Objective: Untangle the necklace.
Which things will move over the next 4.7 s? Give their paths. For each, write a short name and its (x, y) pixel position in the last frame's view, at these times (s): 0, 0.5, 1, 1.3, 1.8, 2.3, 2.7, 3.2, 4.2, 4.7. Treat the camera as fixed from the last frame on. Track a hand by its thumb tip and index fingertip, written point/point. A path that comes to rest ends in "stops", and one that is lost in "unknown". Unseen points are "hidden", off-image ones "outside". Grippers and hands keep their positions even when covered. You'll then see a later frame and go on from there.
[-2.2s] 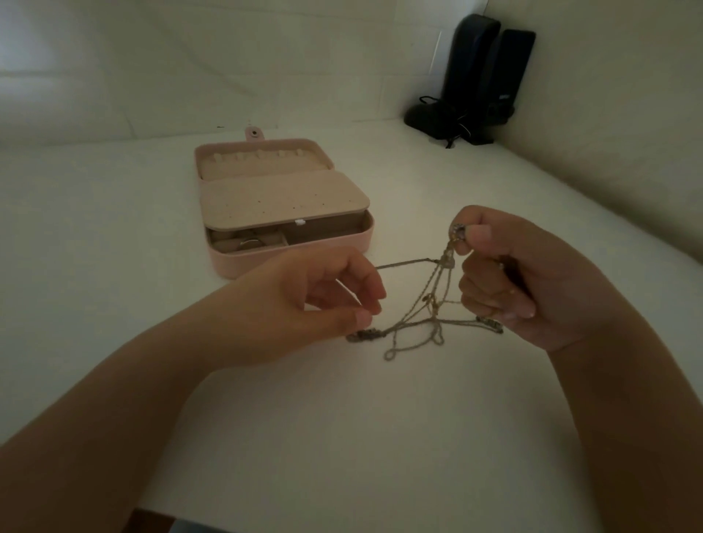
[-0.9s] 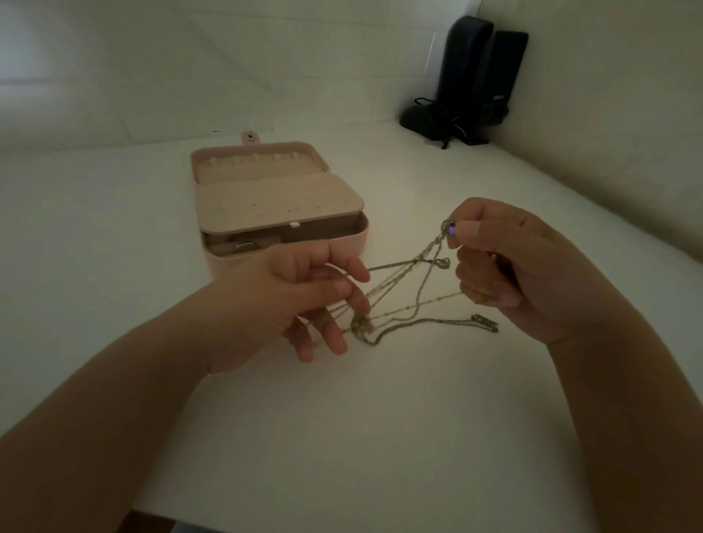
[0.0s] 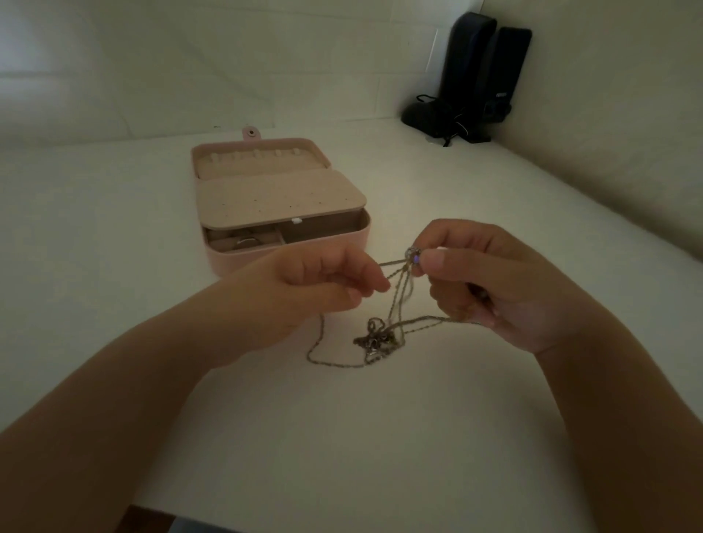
gold chain necklace: (404, 325) (418, 344) (417, 336) (406, 249) (399, 329) (403, 325) (402, 363) (395, 353) (393, 343) (391, 341)
thin silver necklace with round pendant: (403, 286) (372, 302) (360, 318) (376, 298) (371, 309) (372, 302) (364, 298) (358, 296) (366, 288) (369, 292)
silver twisted chain necklace: (357, 352) (357, 352) (357, 352) (357, 352) (342, 360) (350, 358) (349, 359) (347, 346) stops
left hand: (363, 302)/(394, 293) (371, 291)/(381, 284) (381, 312)/(389, 290) (383, 318)/(391, 310) (391, 303)/(412, 287) (378, 293)/(383, 288) (377, 285)/(359, 271) (366, 263)/(370, 278) (364, 270)/(361, 271) (362, 271)/(362, 276)
right hand: (428, 259)/(422, 276) (389, 267)/(382, 296) (403, 253)/(389, 281) (463, 212)/(435, 232) (437, 232)/(418, 231) (471, 230)/(460, 261) (408, 319)/(419, 346) (363, 280)/(365, 292) (378, 259)/(376, 278) (379, 254)/(383, 274)

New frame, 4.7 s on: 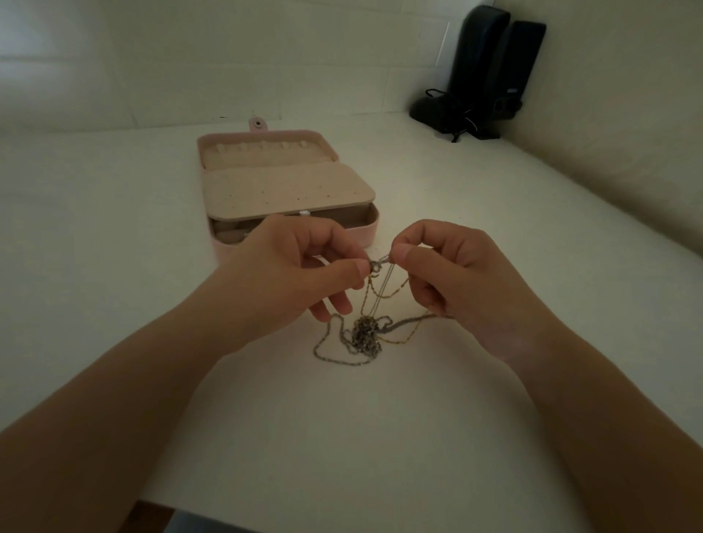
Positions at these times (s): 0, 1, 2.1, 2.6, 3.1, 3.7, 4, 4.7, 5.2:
gold chain necklace: (400, 339) (401, 343) (441, 281) (451, 271) (414, 336) (403, 287) (427, 245) (449, 248) (454, 248)
thin silver necklace with round pendant: (378, 288) (373, 288) (373, 327) (382, 306) (367, 299) (367, 300) (400, 284) (399, 323) (416, 322)
silver twisted chain necklace: (356, 342) (356, 342) (352, 340) (360, 337) (356, 334) (356, 334) (387, 313) (389, 325) (400, 326)
left hand: (371, 267)/(372, 272) (355, 252)/(353, 261) (374, 298)/(380, 289) (376, 292)/(375, 294) (386, 266)/(384, 265) (367, 241)/(369, 244) (368, 252)/(368, 258) (384, 326)/(384, 332) (397, 322)/(406, 316)
right hand: (389, 250)/(393, 270) (382, 262)/(366, 269) (511, 183)/(519, 167) (528, 171)/(542, 167) (393, 296)/(372, 297) (396, 251)/(399, 264) (465, 217)/(463, 229) (522, 170)/(490, 176) (513, 181)/(462, 168)

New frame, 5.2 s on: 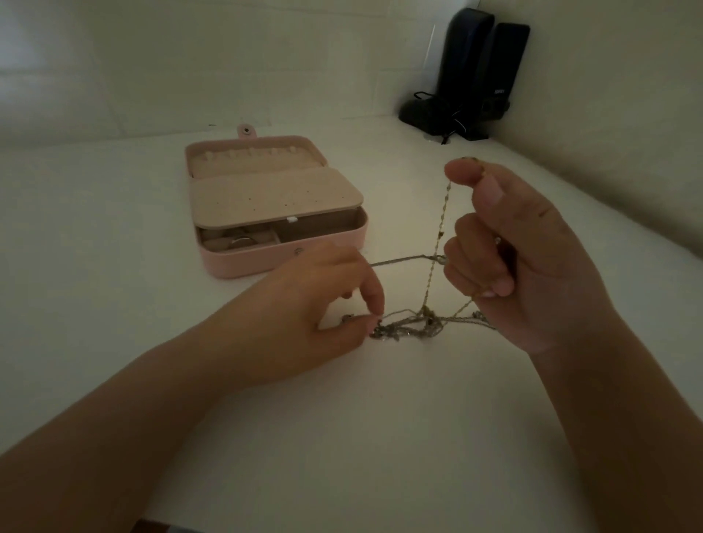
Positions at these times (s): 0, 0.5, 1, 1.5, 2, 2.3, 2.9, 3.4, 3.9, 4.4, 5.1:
gold chain necklace: (436, 251) (436, 214) (445, 201) (466, 218) (444, 241) (433, 235) (446, 212) (396, 236) (415, 198) (412, 222) (451, 263)
thin silver necklace with round pendant: (404, 325) (386, 318) (371, 281) (395, 291) (396, 307) (401, 317) (384, 295) (367, 273) (362, 254) (356, 268) (427, 310)
silver twisted chain necklace: (387, 330) (380, 332) (360, 319) (357, 378) stops
left hand: (385, 325)/(394, 319) (404, 313)/(408, 296) (364, 266)/(368, 256) (362, 272)/(353, 265) (381, 301)/(368, 310) (427, 337)/(431, 288) (396, 281)/(381, 273) (338, 224)/(339, 231) (338, 221)/(338, 232) (344, 231)/(334, 246) (424, 321)/(418, 296)
right hand: (491, 182)/(441, 170) (517, 164)/(481, 121) (561, 145)/(539, 95) (560, 145)/(542, 115) (512, 164)/(475, 128) (472, 182)/(418, 147) (541, 144)/(525, 96) (374, 305)/(395, 198) (440, 205)/(455, 146) (407, 269)/(457, 154) (432, 199)/(499, 92)

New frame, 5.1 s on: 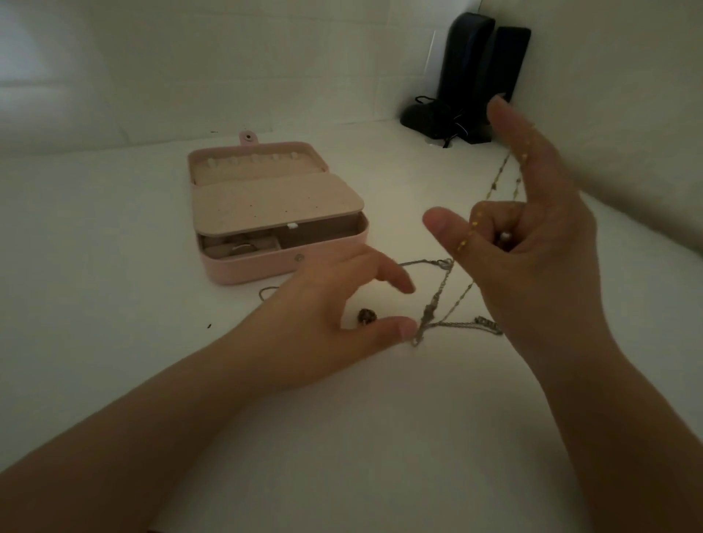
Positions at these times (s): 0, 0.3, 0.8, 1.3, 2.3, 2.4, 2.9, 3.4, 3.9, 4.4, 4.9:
gold chain necklace: (450, 269) (392, 280) (372, 289) (441, 282) (376, 287) (379, 288) (385, 283) (395, 287) (379, 295) stops
silver necklace with bar pendant: (456, 325) (456, 325) (456, 325) (456, 325) (456, 325) (456, 325) (456, 325) (456, 325) (369, 344) (412, 284) (432, 276)
thin silver necklace with round pendant: (427, 316) (308, 317) hidden hidden (325, 375) (325, 375) (325, 375) (325, 375) (325, 375) (350, 380) (343, 389)
silver twisted chain necklace: (366, 318) (366, 318) (366, 318) (366, 318) (366, 318) (366, 318) (366, 318) (366, 318) (366, 318) (346, 452) (344, 450)
left hand: (425, 328)/(418, 302) (329, 261)/(340, 267) (352, 275)/(364, 262) (389, 342)/(408, 313) (349, 267)/(361, 265) (340, 267)/(359, 267) (335, 256)/(334, 271) (353, 294)/(330, 313) (359, 333)/(363, 319) (387, 435)/(404, 339) (367, 444)/(371, 383)
right hand: (430, 205)/(497, 98) (460, 251)/(441, 249) (379, 276)/(359, 273) (416, 240)/(402, 226) (430, 287)/(431, 289) (426, 281)/(430, 287) (448, 279)/(451, 287) (453, 276)/(453, 278) (369, 342)/(367, 333) (416, 243)/(419, 264) (465, 208)/(466, 228)

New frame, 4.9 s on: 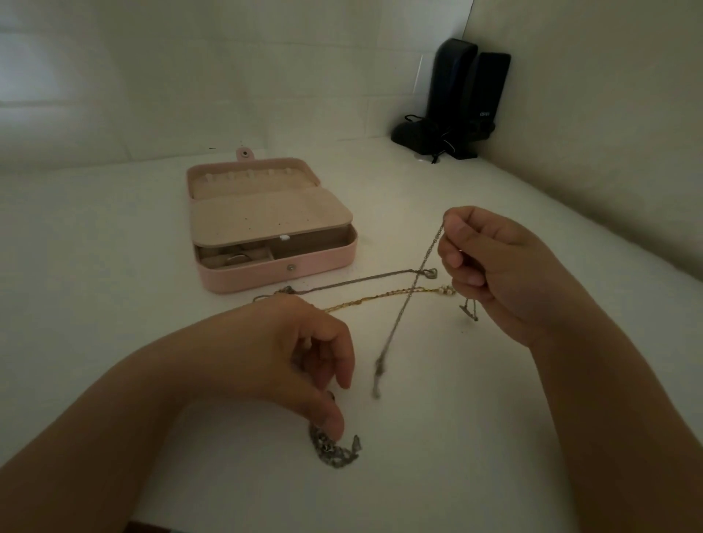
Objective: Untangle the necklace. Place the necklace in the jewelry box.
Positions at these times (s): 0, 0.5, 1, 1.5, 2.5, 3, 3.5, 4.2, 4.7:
silver necklace with bar pendant: (415, 284) (390, 322) (370, 286) (353, 351) stops
thin silver necklace with round pendant: (331, 390) (323, 400) (323, 400) (323, 400) (323, 400) (330, 404) (368, 372) (452, 364) (502, 367)
silver twisted chain necklace: (333, 448) (333, 448) (333, 448) (333, 448) (333, 448) (334, 443) (323, 425) (348, 393) (355, 405)
left hand: (350, 439)/(356, 383) (395, 325)/(406, 254) (326, 277)/(334, 290) (254, 333)/(269, 330) (282, 362)/(304, 353) (330, 356)/(334, 362) (292, 326)/(302, 336) (311, 373)/(331, 351) (336, 420)/(332, 398)
right hand: (445, 221)/(445, 239) (403, 262)/(400, 274) (418, 277)/(421, 272) (431, 309)/(408, 304) (400, 337)/(389, 336) (321, 402)/(328, 378) (391, 317)/(393, 323) (506, 272)/(509, 258) (560, 282)/(571, 262)

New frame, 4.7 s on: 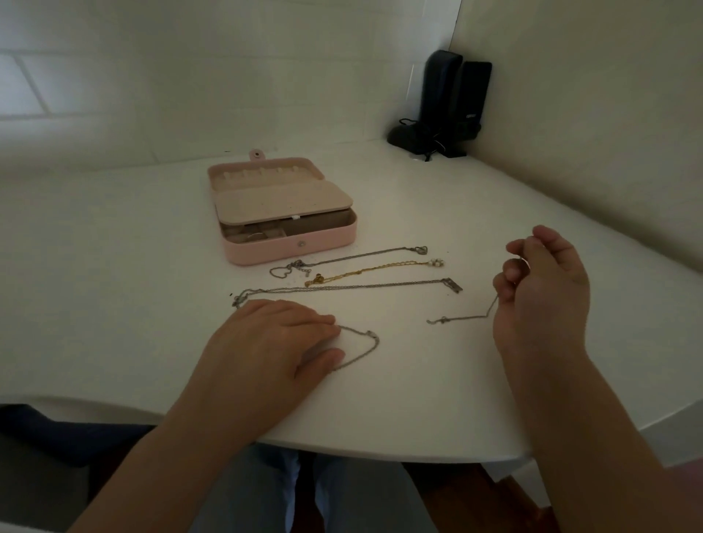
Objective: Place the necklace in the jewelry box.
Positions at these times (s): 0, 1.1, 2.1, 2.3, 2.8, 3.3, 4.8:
thin silver necklace with round pendant: (478, 316) (364, 285) (345, 304) stops
silver twisted chain necklace: (357, 346) (316, 342) (335, 346) (322, 347) (328, 332) (318, 335) (305, 227)
left hand: (341, 354)/(338, 346) (298, 278)/(312, 284) (325, 358)/(319, 355) (313, 384)/(301, 362) (302, 341)/(279, 349) (281, 350)/(287, 341) (289, 181)/(300, 199)
right hand: (524, 246)/(530, 227) (434, 276)/(420, 271) (350, 353)/(349, 336) (357, 347)/(359, 345) (414, 274)/(414, 281) (353, 338)/(358, 331) (345, 229)/(327, 242)

